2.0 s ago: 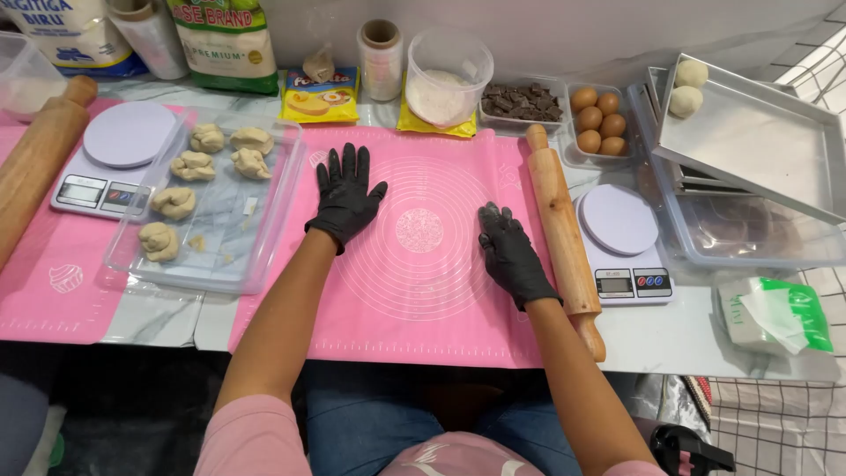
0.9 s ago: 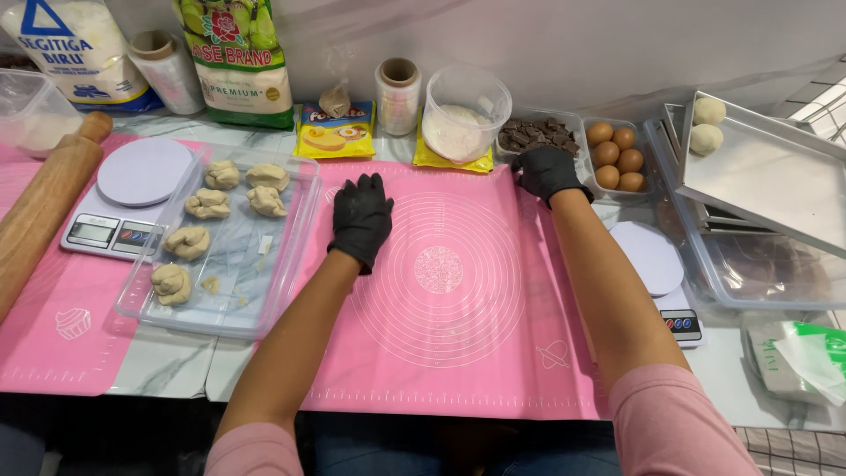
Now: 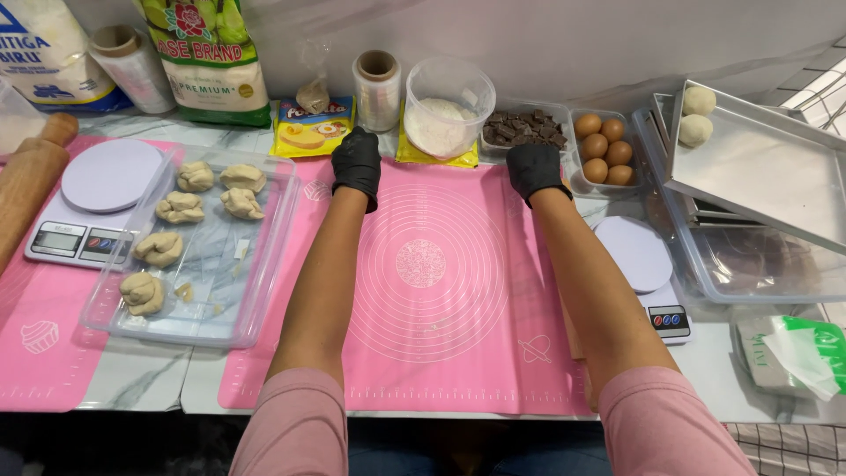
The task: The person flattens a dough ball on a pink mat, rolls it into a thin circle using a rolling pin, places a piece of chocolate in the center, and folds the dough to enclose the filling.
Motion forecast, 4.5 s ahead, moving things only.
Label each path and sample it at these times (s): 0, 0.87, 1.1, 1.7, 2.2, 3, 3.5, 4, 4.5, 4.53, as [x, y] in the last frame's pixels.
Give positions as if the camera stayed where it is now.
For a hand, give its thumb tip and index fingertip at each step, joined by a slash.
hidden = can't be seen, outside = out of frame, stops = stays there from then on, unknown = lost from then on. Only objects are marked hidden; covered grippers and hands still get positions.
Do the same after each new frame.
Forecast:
pink silicone baking mat: [412, 275] [410, 298] [405, 303] stops
left hand: [366, 152]/[363, 146] [423, 378]/[425, 318] [407, 348]/[381, 284] [445, 328]/[453, 273] [383, 249]/[389, 243] [366, 263]/[356, 269] [366, 269]/[354, 276] [365, 266]/[353, 275] [356, 262]/[346, 277] [354, 261]/[345, 276]
right hand: [517, 162]/[516, 165] [592, 349]/[610, 316] [561, 365]/[592, 319] [482, 307]/[491, 272] [491, 213]/[486, 194] [410, 104]/[398, 102] [410, 124]/[404, 116] [434, 108]/[433, 96] [448, 175]/[445, 155] [443, 198]/[439, 183]

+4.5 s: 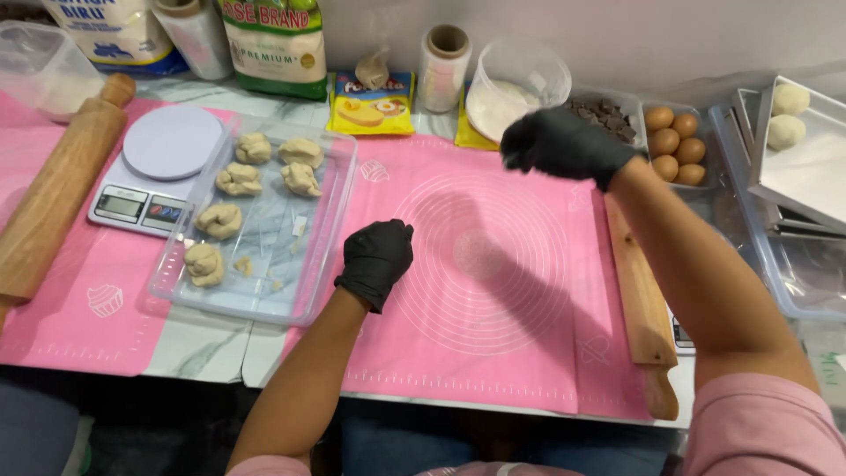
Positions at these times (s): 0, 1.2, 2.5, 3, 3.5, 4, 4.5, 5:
dough ball: [301, 152] [301, 152] [298, 152] [305, 152] [354, 144] [499, 167] [554, 196] [556, 204]
dough ball: [300, 178] [300, 178] [304, 181] [311, 170] [334, 176] stops
left hand: [409, 228]/[398, 243] [401, 220]/[395, 232] [393, 261]/[384, 252] [404, 248]/[385, 276] [410, 245]/[397, 267] [408, 220]/[400, 224] [414, 226]/[395, 251] [421, 212]/[402, 249]
right hand: [507, 169]/[502, 155] [481, 344]/[471, 281] [312, 203]/[291, 169] [302, 157]/[289, 120] [358, 134]/[343, 122] [505, 121]/[479, 136] [575, 162]/[548, 178] [569, 171]/[548, 170]

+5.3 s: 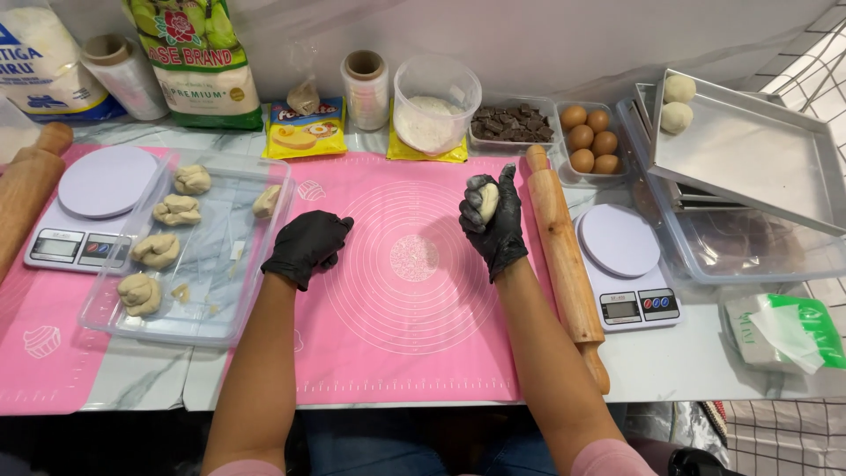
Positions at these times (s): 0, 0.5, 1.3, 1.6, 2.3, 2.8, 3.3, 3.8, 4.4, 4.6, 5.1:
dough ball: [488, 202] [479, 201] [465, 211] [460, 201] [495, 205] [481, 192] [460, 215] [410, 269] [403, 249] hidden hidden
left hand: [350, 227]/[339, 257] [348, 232]/[342, 253] [348, 232]/[342, 255] [349, 232]/[342, 253] [350, 228]/[345, 249] [352, 229]/[345, 250] [350, 221]/[346, 241] [375, 217]/[371, 196] [376, 232]/[375, 200] stops
right hand: [505, 169]/[476, 183] [507, 171]/[467, 166] [460, 182]/[448, 175] [468, 179]/[449, 167] [505, 167]/[491, 194] [496, 171]/[477, 163] [460, 178]/[439, 200] [411, 212]/[405, 198] [369, 198]/[389, 167] [369, 201]/[391, 165] [382, 262]/[394, 229]

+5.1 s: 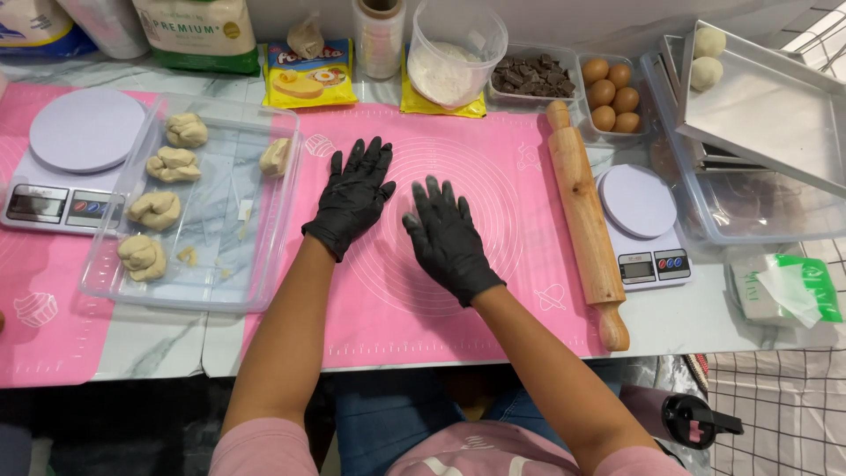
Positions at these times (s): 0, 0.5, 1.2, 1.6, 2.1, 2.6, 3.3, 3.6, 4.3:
dough ball: hidden hidden [460, 224] [435, 220] [442, 213] [443, 207] [445, 200] [433, 204] [433, 209]
right hand: [405, 221]/[416, 186] [389, 229]/[392, 180] [451, 236]/[441, 221] [429, 212]/[416, 202] [427, 146]/[420, 155] [393, 170]/[405, 160] [436, 203]/[446, 187] [430, 210]/[428, 194] [398, 139]/[411, 147]

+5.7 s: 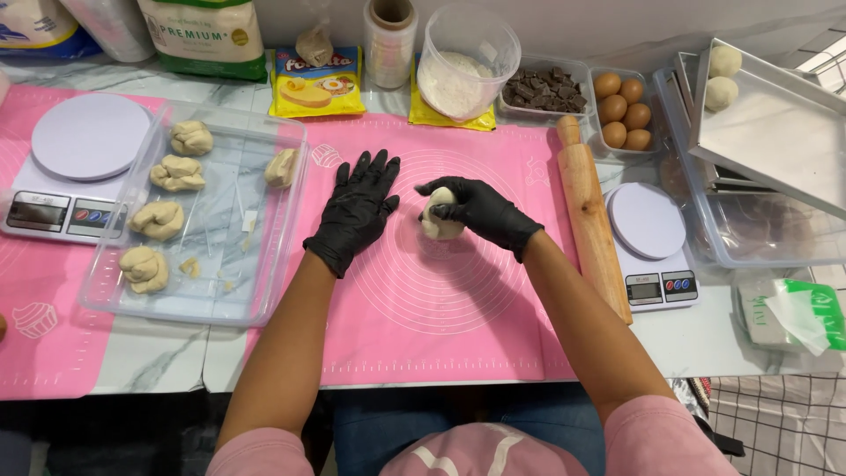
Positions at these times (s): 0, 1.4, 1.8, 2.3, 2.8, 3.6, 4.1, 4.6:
dough ball: [442, 214] hidden [447, 244] [449, 239] [433, 226] [442, 232] stops
left hand: [393, 199]/[397, 163] [396, 202]/[398, 164] [394, 199]/[398, 163] [394, 197]/[398, 162] [396, 198]/[398, 162] [397, 198]/[398, 161] [463, 247]/[472, 193] [473, 250]/[474, 194]
right hand: [418, 208]/[416, 189] [409, 188]/[415, 182] [422, 179]/[425, 178] [431, 250]/[434, 221] [447, 225]/[430, 205] [398, 194]/[400, 148] [586, 263]/[613, 239] [575, 275]/[616, 247]

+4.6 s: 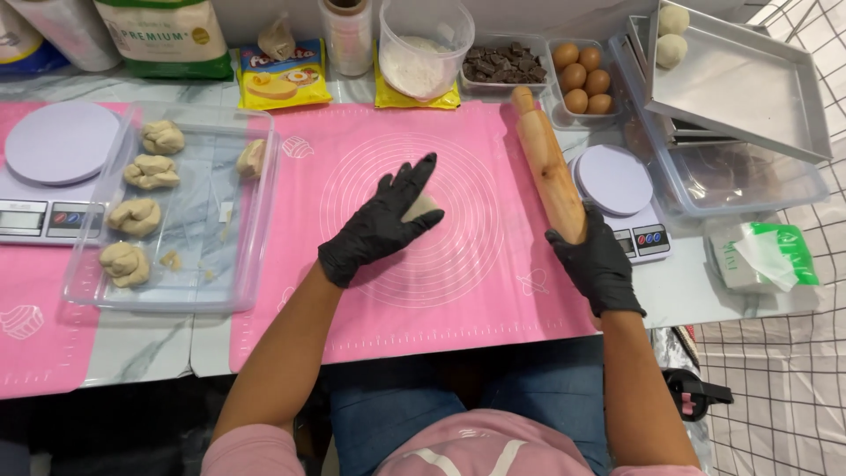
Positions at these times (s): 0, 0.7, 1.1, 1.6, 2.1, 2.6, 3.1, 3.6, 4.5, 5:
pink silicone baking mat: [407, 227] [407, 227] [410, 228] [423, 229] [441, 228] [441, 228] [441, 228] [441, 228] [415, 229] [401, 233]
wooden rolling pin: [560, 196] [511, 158] [636, 146] [693, 163] [581, 187] [418, 220] [336, 229] [332, 227] [319, 228] [319, 228]
white digital kitchen scale: [621, 205] [621, 205] [621, 205] [621, 205] [621, 205] [621, 205] [621, 205] [613, 204] [620, 204] [680, 237]
left hand: [441, 218]/[436, 163] [489, 306]/[488, 254] [537, 335]/[563, 293] [552, 311]/[600, 300] [547, 353]/[542, 275] [446, 238]/[393, 203] [379, 233]/[321, 214] [375, 222]/[326, 182] [560, 174]/[512, 154] [553, 172]/[547, 151]
right hand: [544, 235]/[583, 206] [518, 223]/[547, 165] [621, 216]/[659, 174] [688, 236]/[710, 195] [590, 254]/[618, 200] [436, 282]/[449, 217] [657, 227]/[658, 215] [623, 240]/[670, 224] [669, 220]/[663, 226] [695, 301]/[754, 268]

